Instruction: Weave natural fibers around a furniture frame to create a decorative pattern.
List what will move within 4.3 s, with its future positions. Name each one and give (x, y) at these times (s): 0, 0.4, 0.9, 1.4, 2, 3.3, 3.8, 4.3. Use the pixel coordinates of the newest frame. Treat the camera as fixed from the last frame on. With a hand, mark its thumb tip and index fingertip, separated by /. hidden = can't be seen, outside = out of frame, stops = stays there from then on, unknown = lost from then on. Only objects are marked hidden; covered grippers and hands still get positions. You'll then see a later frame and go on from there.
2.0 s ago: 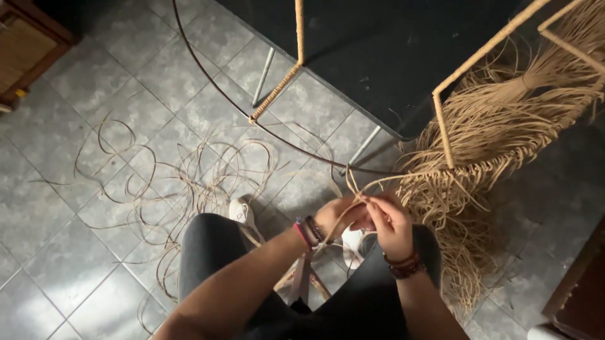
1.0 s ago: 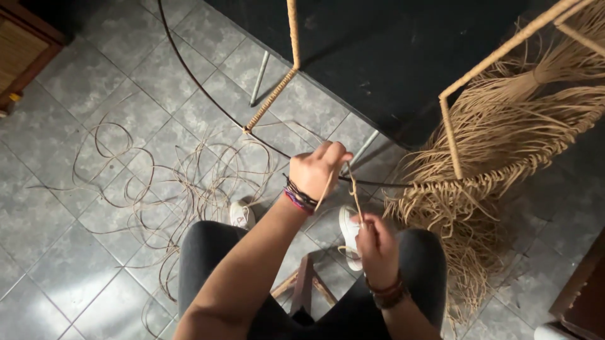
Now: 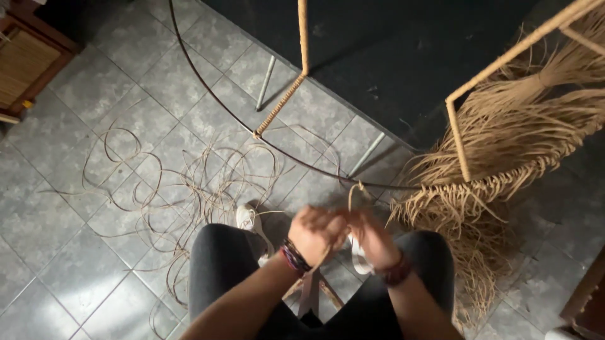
tan fiber strand: (354, 192) (364, 187) (387, 194) (424, 191) (419, 190) hidden hidden hidden
left hand: (350, 225)/(338, 227) (351, 182)/(357, 183) (385, 197)/(381, 182) (418, 193)/(417, 181) (414, 191)/(410, 184) (392, 230)/(385, 210) (210, 191)/(213, 186) (185, 201)/(191, 196)
right hand: (356, 216)/(344, 211) (358, 202)/(358, 213) (384, 230)/(403, 209) (433, 194)/(433, 180) (418, 193)/(422, 180) (380, 222)/(379, 216) (221, 186)/(213, 179) (250, 178)/(255, 184)

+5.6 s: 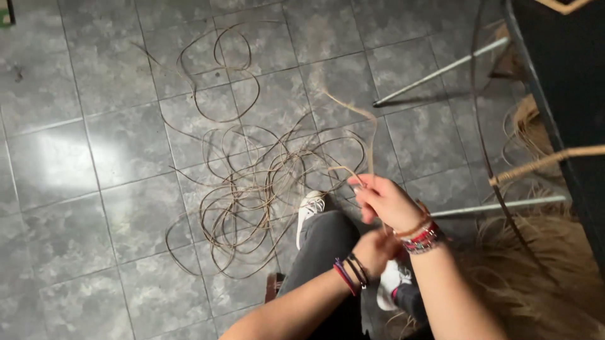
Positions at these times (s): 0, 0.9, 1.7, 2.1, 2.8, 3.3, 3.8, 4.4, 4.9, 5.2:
tan fiber strand: (372, 170) (451, 255) (508, 318) (488, 300) (512, 337) outside outside outside outside outside
left hand: (396, 233)/(397, 236) (456, 303)/(466, 272) outside (492, 307)/(481, 332) outside outside outside outside (471, 309)/(486, 296) outside
right hand: (360, 191)/(353, 183) (467, 294)/(452, 291) (542, 326)/(502, 304) outside/(489, 337) outside outside outside outside outside outside

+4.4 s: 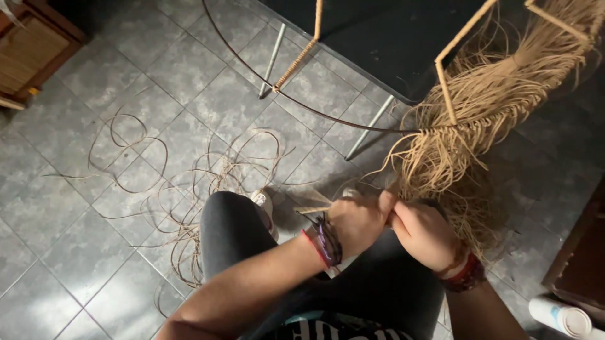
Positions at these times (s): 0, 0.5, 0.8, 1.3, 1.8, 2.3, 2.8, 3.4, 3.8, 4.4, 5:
tan fiber strand: (386, 215) (413, 192) (398, 203) (393, 205) (389, 209) (386, 207) (374, 181) (364, 114) (349, 134) (344, 131) (336, 124)
left hand: (390, 208)/(388, 196) (318, 189)/(319, 173) (357, 214)/(351, 215) (374, 211)/(360, 197) (380, 219)/(369, 193) (380, 211)/(367, 211) (349, 183)/(339, 188) (355, 153)/(365, 133) (367, 164)/(362, 163) (393, 164)/(390, 151) (393, 139)/(388, 137)
right hand: (390, 215)/(389, 210) (453, 216)/(453, 223) (429, 215)/(429, 217) (420, 215)/(417, 204) (409, 215)/(406, 203) (402, 211)/(394, 198) (408, 191)/(398, 181) (383, 118)/(383, 110) (381, 150)/(387, 129) (384, 177)/(384, 176) (392, 163)/(389, 158)

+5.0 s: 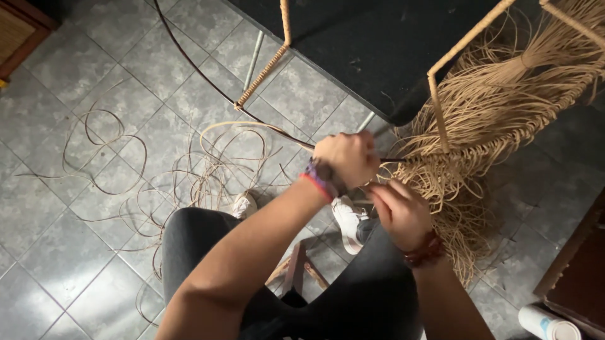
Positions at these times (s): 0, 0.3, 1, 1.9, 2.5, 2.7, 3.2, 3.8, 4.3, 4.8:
tan fiber strand: (307, 144) (347, 172) (346, 182) (350, 188) (351, 190) (347, 185) (348, 154) (347, 164) (346, 168) (345, 171)
left hand: (372, 163)/(367, 159) (349, 217)/(347, 208) (347, 280)/(336, 287) (355, 243)/(351, 245) (355, 214)/(346, 187) (350, 187)/(342, 182) (342, 111)/(336, 114) (320, 103)/(332, 133) (321, 166)/(328, 190) (361, 204)/(359, 202)
right hand: (368, 193)/(366, 186) (366, 194)/(359, 194) (354, 192)/(354, 192) (353, 190)/(351, 196) (358, 194)/(356, 198) (362, 193)/(355, 192) (358, 199)/(348, 205) (349, 198)/(347, 212) (338, 210)/(339, 222) (338, 157)/(341, 149)

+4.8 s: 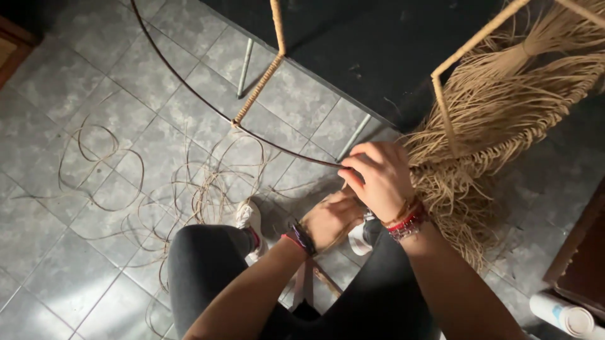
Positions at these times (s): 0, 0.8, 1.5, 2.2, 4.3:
tan fiber strand: hidden hidden (207, 208) (194, 196) (191, 199)
left hand: (365, 218)/(363, 215) (310, 204)/(313, 199) (210, 209)/(210, 209) (193, 206)/(198, 211) (234, 246)/(248, 250)
right hand: (338, 170)/(340, 162) (299, 218)/(297, 215) (193, 182)/(194, 178) (199, 176)/(199, 181) (200, 230)/(196, 219)

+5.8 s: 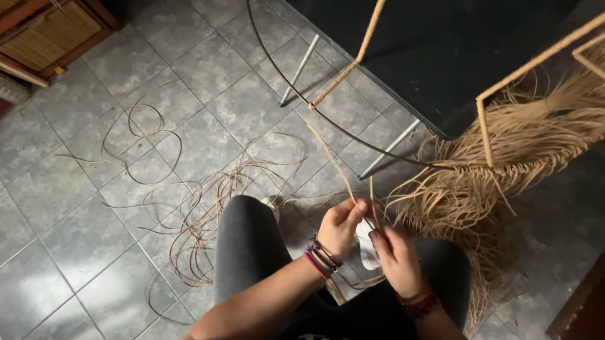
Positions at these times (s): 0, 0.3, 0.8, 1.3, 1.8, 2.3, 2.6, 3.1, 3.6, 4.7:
tan fiber strand: (359, 208) (363, 205) (392, 218) (383, 230) (419, 226) (411, 223) (394, 239) (394, 238) (400, 219) (408, 196)
left hand: (363, 203)/(372, 209) (363, 199)/(372, 218) (375, 221)/(388, 205) (387, 211)/(404, 229) (309, 180)/(321, 177) (333, 208)/(339, 205) (394, 259)/(395, 203) (368, 254)/(371, 197) (359, 221)/(353, 203) (394, 209)/(400, 197)
right hand: (372, 236)/(370, 233) (397, 224)/(380, 219) (391, 223)/(376, 234) (386, 247)/(385, 252) (453, 243)/(452, 254) (468, 254)/(463, 265) (412, 248)/(411, 249) (419, 246)/(421, 250) (437, 245)/(443, 252) (424, 204)/(417, 199)

